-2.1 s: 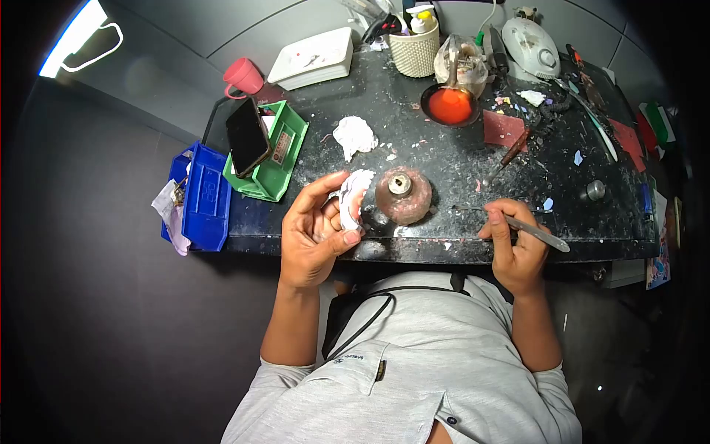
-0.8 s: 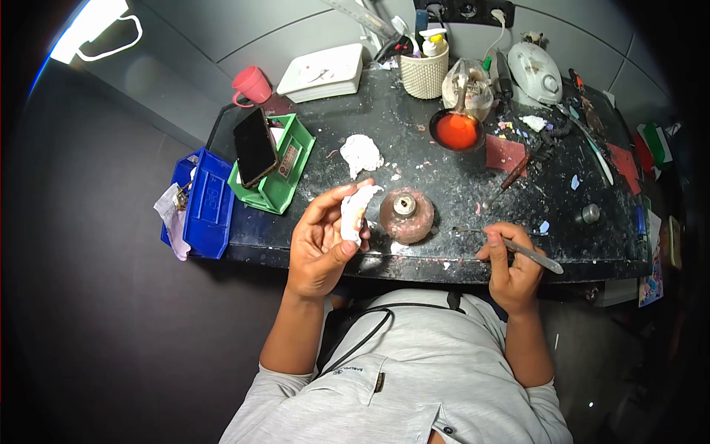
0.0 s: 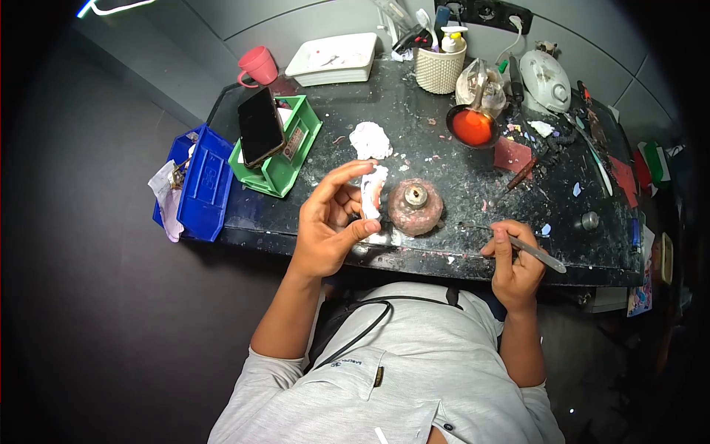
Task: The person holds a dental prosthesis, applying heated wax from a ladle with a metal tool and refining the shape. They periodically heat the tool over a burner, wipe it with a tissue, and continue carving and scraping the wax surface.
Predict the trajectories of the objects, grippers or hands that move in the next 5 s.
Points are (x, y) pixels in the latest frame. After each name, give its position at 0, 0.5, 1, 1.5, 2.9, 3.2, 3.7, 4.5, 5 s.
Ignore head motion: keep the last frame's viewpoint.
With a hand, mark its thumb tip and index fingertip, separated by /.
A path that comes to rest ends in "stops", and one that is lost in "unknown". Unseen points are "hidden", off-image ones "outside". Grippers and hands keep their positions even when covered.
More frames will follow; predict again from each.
white plaster dental model with pink wax: (373, 193) (384, 170) (406, 173) (376, 198) (362, 238) (367, 247) (367, 236) (349, 207) (391, 258)
flat metal carving tool: (532, 251) (535, 254) (535, 254) (534, 253) (532, 249) (533, 250) (532, 251) (537, 252) (563, 193)
left hand: (383, 225)/(369, 167) (394, 208)/(383, 142) (405, 206)/(399, 137) (385, 250)/(361, 166) (314, 262)/(373, 206) (331, 276)/(374, 214) (308, 247)/(372, 215) (311, 192)/(361, 189) (373, 218)/(412, 237)
right hand: (499, 230)/(496, 229) (501, 231)/(498, 229) (501, 233)/(499, 230) (500, 232)/(498, 229) (499, 229)/(494, 228) (498, 229)/(493, 228) (499, 229)/(494, 228) (499, 231)/(495, 228) (561, 220)/(571, 235)

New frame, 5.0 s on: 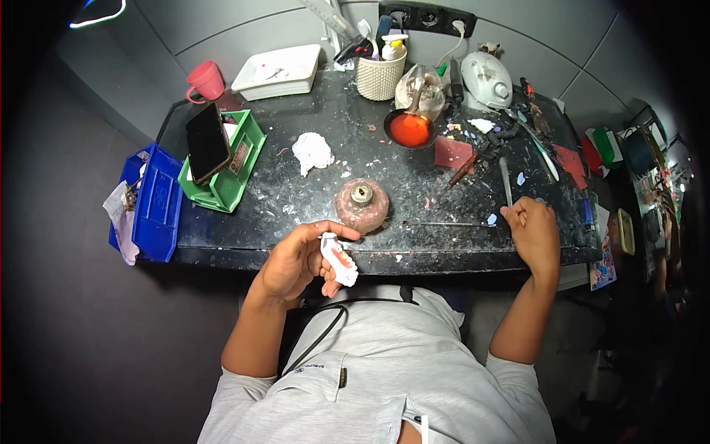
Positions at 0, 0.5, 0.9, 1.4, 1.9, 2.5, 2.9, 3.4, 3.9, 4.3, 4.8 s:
white plaster dental model with pink wax: (339, 261) (335, 189) (337, 197) (332, 180) (334, 178) (325, 173) (315, 175) (317, 174) (338, 176) (341, 177) (346, 185)
wooden-handled wax knife: (463, 171) (461, 171) (482, 159) (478, 135) (459, 150) (452, 151) (452, 152) (453, 153) (469, 147) (474, 143) (460, 156)
left hand: (318, 224)/(358, 239) (322, 154)/(347, 183) (325, 162)/(356, 179) (313, 149)/(341, 179) (313, 148)/(350, 165) (320, 158)/(346, 149) (314, 173)/(338, 154) (314, 165)/(341, 153) (320, 160)/(347, 158) (320, 157)/(348, 161) (327, 164)/(346, 171)
right hand: (507, 208)/(518, 221) (464, 165)/(476, 157) (478, 158)/(484, 155) (484, 137)/(498, 114) (468, 148)/(471, 139) (470, 150)/(467, 141) (470, 150)/(466, 141) (470, 151)/(466, 142) (485, 150)/(484, 136) (485, 148)/(489, 134) (470, 159)/(472, 143)

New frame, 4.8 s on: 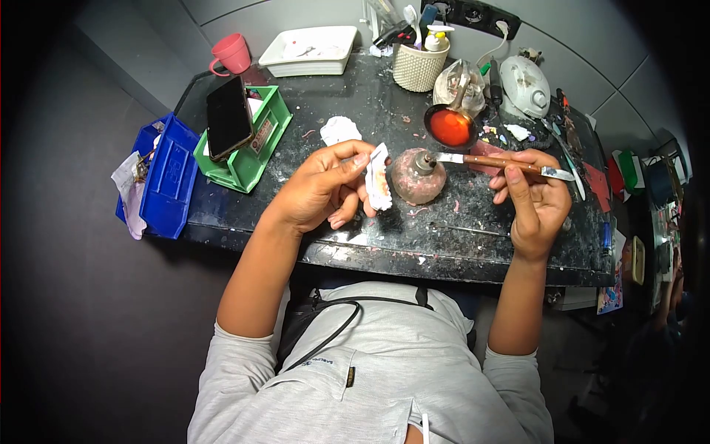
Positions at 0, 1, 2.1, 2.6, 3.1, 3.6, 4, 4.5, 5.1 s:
white plaster dental model with pink wax: (378, 179) (386, 197) stops
wooden-handled wax knife: (505, 165) (471, 184) (472, 181) (511, 161) (507, 168) (473, 181) stops
left hand: (360, 154)/(380, 163) (374, 170)/(383, 177) (372, 167)/(388, 176) (371, 164)/(389, 175) (373, 168)/(392, 176) (374, 169)/(394, 178) stops
right hand: (513, 169)/(517, 153) (478, 190)/(485, 171) (483, 191)/(488, 170) (531, 171)/(534, 155) (521, 174)/(529, 158) (484, 191)/(490, 168) stops

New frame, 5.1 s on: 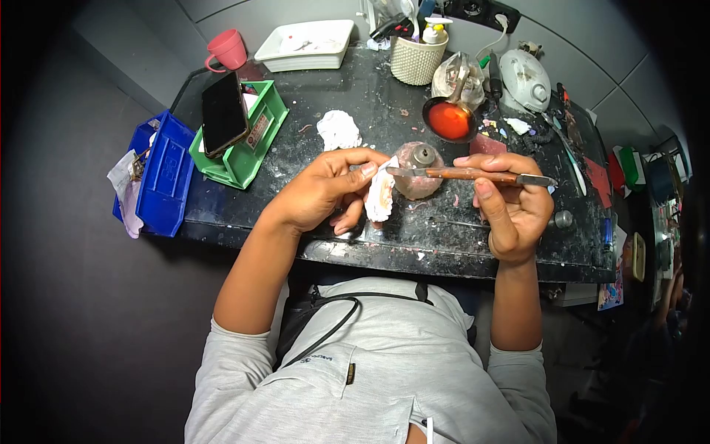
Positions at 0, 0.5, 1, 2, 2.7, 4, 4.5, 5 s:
wooden-handled wax knife: (472, 174) (520, 151) (516, 152) (470, 187) (469, 186) (477, 188) (522, 149) (472, 177)
right hand: (482, 184)/(490, 163) (532, 157)/(539, 143) (528, 159)/(538, 146) (468, 193)/(483, 176) (468, 193)/(482, 177) (484, 193)/(493, 176) (535, 156)/(542, 143) (486, 181)/(492, 162)

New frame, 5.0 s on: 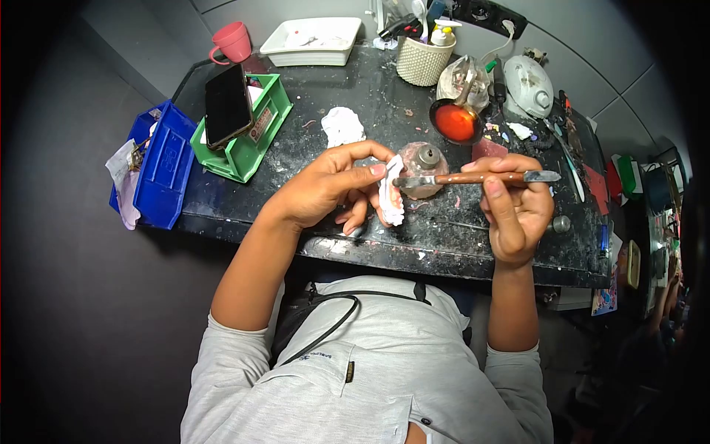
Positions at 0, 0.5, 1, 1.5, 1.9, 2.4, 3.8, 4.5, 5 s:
wooden-handled wax knife: (478, 179) (471, 178) (478, 175) (473, 176) (475, 176) (503, 168) (494, 178) (471, 188) (471, 183)
right hand: (492, 184)/(498, 165) (483, 184)/(491, 164) (492, 180)/(498, 163) (486, 184)/(493, 166) (488, 183)/(496, 164) (527, 171)/(532, 158) (510, 180)/(516, 167) (485, 190)/(491, 173) (483, 189)/(487, 174)

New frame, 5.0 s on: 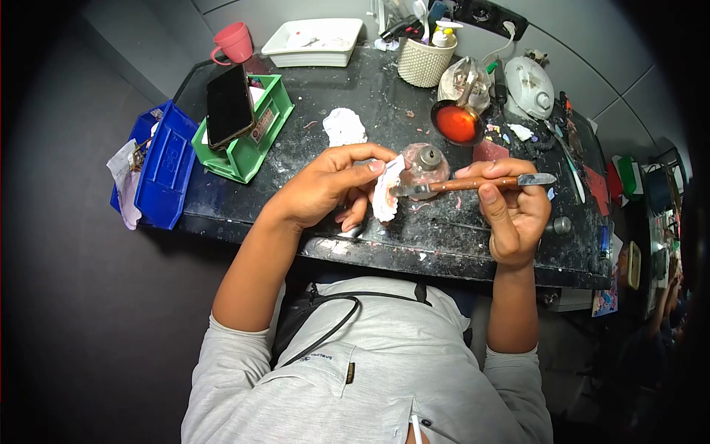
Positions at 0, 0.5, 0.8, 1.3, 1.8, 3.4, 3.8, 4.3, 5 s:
wooden-handled wax knife: (473, 184) (469, 184) (469, 190) (468, 179) (467, 183) hidden (485, 181) (470, 188) (513, 176)
left hand: (380, 163)/(399, 170) (382, 164)/(399, 171) (381, 166)/(397, 169) (380, 164)/(399, 170) (380, 164)/(398, 168) (376, 158)/(391, 161) (380, 160)/(391, 163) (381, 162)/(391, 164) (375, 156)/(388, 157)

